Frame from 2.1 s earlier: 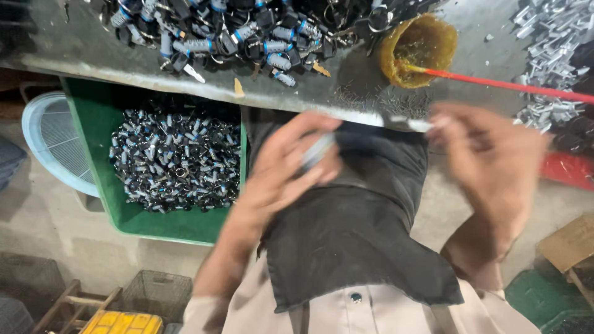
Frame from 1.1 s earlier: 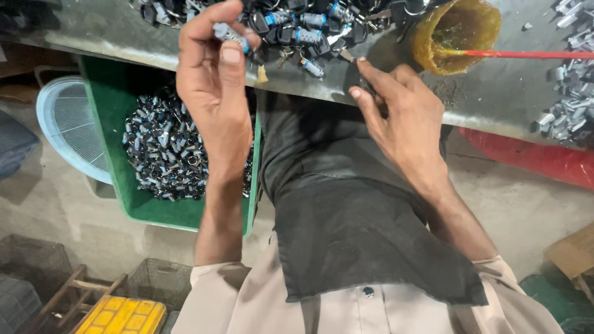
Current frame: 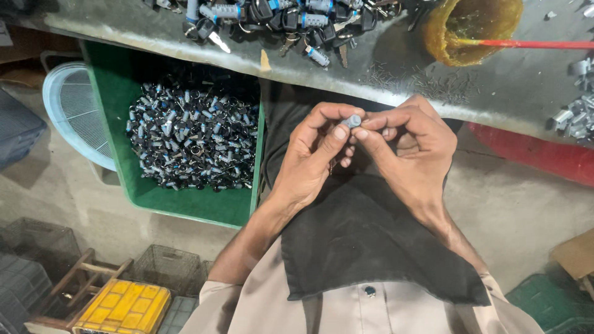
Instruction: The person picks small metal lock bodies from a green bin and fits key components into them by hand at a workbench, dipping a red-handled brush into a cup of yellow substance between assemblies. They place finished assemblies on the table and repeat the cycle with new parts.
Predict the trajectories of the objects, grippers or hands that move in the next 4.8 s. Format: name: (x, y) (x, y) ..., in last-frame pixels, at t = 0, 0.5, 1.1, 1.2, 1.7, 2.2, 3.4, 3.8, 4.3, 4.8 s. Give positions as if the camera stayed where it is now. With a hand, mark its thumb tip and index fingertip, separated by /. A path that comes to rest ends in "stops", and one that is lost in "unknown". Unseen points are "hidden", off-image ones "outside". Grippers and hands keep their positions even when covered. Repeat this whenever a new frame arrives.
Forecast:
red-handled brush: (538, 45) (589, 43) outside (588, 29) (588, 29) (588, 29) (573, 38) (578, 86) (549, 52) (549, 52)
lock cylinder with keys: (349, 124) (407, 94) (425, 66) (375, 117) hidden hidden hidden hidden hidden hidden
lock cylinder with keys: (316, 56) (316, 56) (316, 56) (316, 56) (308, 72) (301, 88) (415, 78) (422, 62) hidden hidden
left hand: (343, 129)/(355, 118) (383, 101)/(395, 91) (399, 66)/(421, 58) (369, 98)/(405, 85) (313, 65)/(325, 48) (296, 78)/(321, 81) (395, 86)/(405, 79) (393, 73)/(407, 70) (213, 139)/(212, 127) (306, 36)/(299, 23)
right hand: (360, 127)/(371, 119) (551, 74)/(585, 45) (589, 75)/(588, 62) (518, 96)/(519, 80) (362, 80)/(369, 52) (345, 99)/(351, 87) (559, 71)/(573, 53) outside (375, 120)/(379, 88) (349, 107)/(351, 95)

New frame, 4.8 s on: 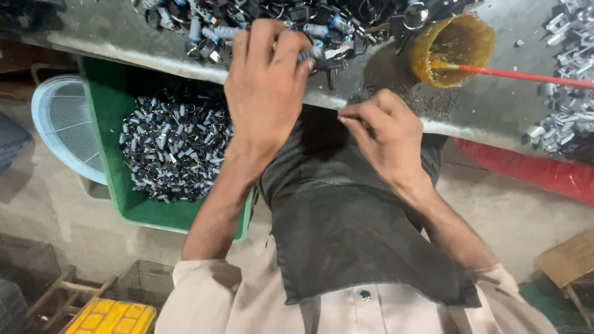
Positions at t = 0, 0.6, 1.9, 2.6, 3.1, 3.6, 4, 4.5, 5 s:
red-handled brush: (524, 77) (524, 77) (524, 77) (524, 77) (524, 77) (534, 107) (518, 94) stops
lock cylinder with keys: (310, 54) (328, 123) (339, 112) (353, 123) (370, 147) (405, 79) (364, 168) hidden hidden
lock cylinder with keys: hidden (297, 57) (297, 57) (297, 57) (297, 57) (297, 57) (297, 57) (298, 73) (333, 126)
left hand: (304, 57)/(298, 47) (343, 127)/(339, 126) (353, 116)/(344, 114) (351, 134)/(357, 114) (358, 149)/(375, 133) (380, 89)/(393, 86) (369, 170)/(373, 160) (293, 83)/(291, 68) (321, 124)/(338, 132)
right hand: (343, 121)/(345, 111) (354, 135)/(362, 127) (363, 121)/(370, 121) (363, 132)/(373, 130) (392, 147)/(419, 114) (555, 111)/(550, 111) (469, 126)/(472, 112) (329, 119)/(336, 85) (365, 128)/(369, 120)

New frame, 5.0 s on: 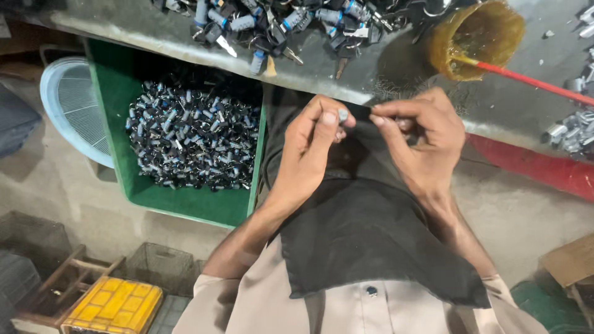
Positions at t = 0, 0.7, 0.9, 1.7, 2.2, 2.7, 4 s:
red-handled brush: (538, 84) (538, 84) (538, 84) (560, 103) (547, 97) stops
lock cylinder with keys: (342, 116) (361, 124) (363, 124) (424, 64) (311, 145) hidden hidden
lock cylinder with keys: (329, 15) (329, 15) (329, 15) (329, 15) (329, 15) hidden (365, 124)
left hand: (329, 113)/(347, 122) (346, 123)/(361, 114) (348, 128)/(363, 120) (398, 74)/(416, 71) (309, 146)/(331, 135) (321, 30)/outside (357, 130)/(372, 116)
right hand: (375, 120)/(380, 111) (365, 135)/(380, 127) (371, 134)/(383, 131) (581, 110)/(579, 109) (420, 131)/(424, 106) (352, 106)/(371, 66) (373, 137)/(385, 129)

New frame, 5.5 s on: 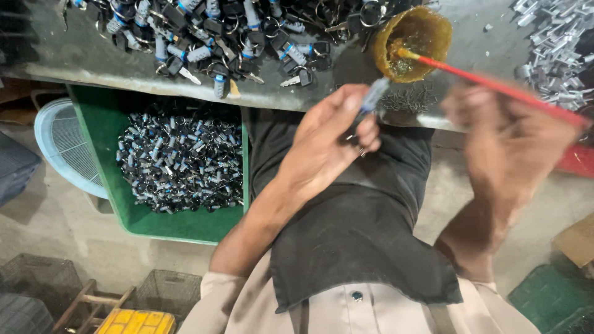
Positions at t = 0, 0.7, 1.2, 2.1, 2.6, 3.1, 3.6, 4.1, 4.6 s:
red-handled brush: (492, 83) (471, 88) (471, 88) (471, 88) (489, 92) (508, 94) (483, 88) stops
lock cylinder with keys: (295, 54) (305, 50) (298, 123) (323, 142) (371, 103) (378, 82) hidden hidden hidden
lock cylinder with keys: hidden hidden (304, 45) (304, 45) (304, 45) (304, 45) (304, 45) (290, 51) (318, 141)
left hand: (352, 100)/(376, 92) (293, 55)/(296, 36) (300, 133)/(303, 120) (310, 141)/(326, 138) (351, 113)/(361, 107) (356, 88)/(374, 83) (236, 117)/(234, 107) (294, 51)/(277, 42) (307, 131)/(329, 138)
right hand: (478, 94)/(474, 81) (318, 121)/(323, 88) (336, 129)/(343, 122) (333, 147)/(346, 142) (468, 99)/(491, 78) (518, 92)/(519, 89) (319, 119)/(319, 92) (317, 121)/(323, 114) (356, 133)/(363, 125)

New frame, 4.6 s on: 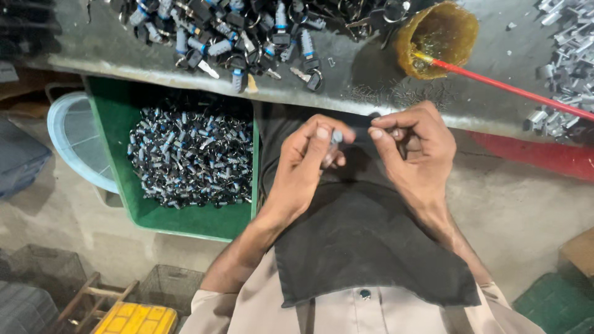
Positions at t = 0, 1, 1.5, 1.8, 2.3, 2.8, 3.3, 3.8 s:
red-handled brush: (509, 88) (515, 89) (524, 95) (516, 77) stops
lock cylinder with keys: (335, 137) (379, 114) (399, 78) (345, 126) hidden hidden hidden hidden
lock cylinder with keys: (307, 43) (307, 43) (307, 43) (307, 43) (310, 38) (310, 122) (337, 129) (369, 120)
left hand: (324, 127)/(345, 135) (363, 124)/(367, 115) (371, 88)/(387, 82) (326, 126)/(356, 106) (321, 50)/(293, 37) (310, 134)/(310, 112) (332, 140)/(338, 126) (351, 133)/(357, 117)
right hand: (372, 130)/(380, 123) (490, 86)/(501, 76) (543, 107)/(543, 99) (452, 112)/(450, 99) (364, 91)/(368, 72) (343, 127)/(349, 117) (352, 138)/(361, 130) (474, 107)/(507, 84)

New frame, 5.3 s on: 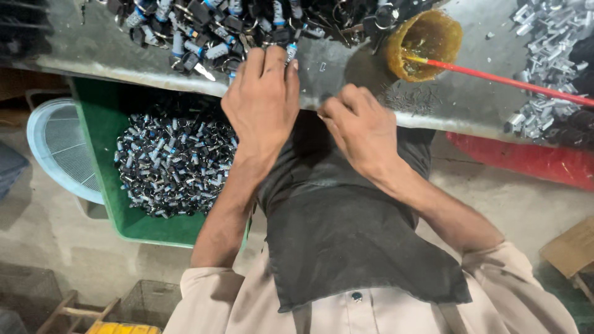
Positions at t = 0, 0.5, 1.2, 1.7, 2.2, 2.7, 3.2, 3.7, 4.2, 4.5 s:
red-handled brush: (506, 81) (506, 81) (506, 81) (503, 82) (517, 81) (498, 89) stops
lock cylinder with keys: (290, 53) (335, 114) (348, 133) (375, 93) (389, 78) hidden hidden hidden hidden hidden
lock cylinder with keys: hidden (299, 48) (299, 48) (299, 48) (299, 48) (299, 48) (293, 74) (287, 105) (279, 116) (320, 123)
left hand: (292, 63)/(281, 56) (330, 117)/(346, 103) (341, 143)/(348, 128) (356, 102)/(365, 96) (362, 89)/(377, 86) (188, 157)/(184, 148) (301, 51)/(303, 33) (281, 109)/(306, 97) (279, 122)/(292, 114) (315, 133)/(320, 118)
right hand: (321, 116)/(324, 107) (364, 128)/(371, 123) (358, 143)/(372, 137) (493, 97)/(518, 83) (523, 92)/(519, 85) (386, 111)/(390, 86) (331, 119)/(326, 96) (362, 115)/(371, 90) (310, 117)/(312, 103) (343, 130)/(351, 120)

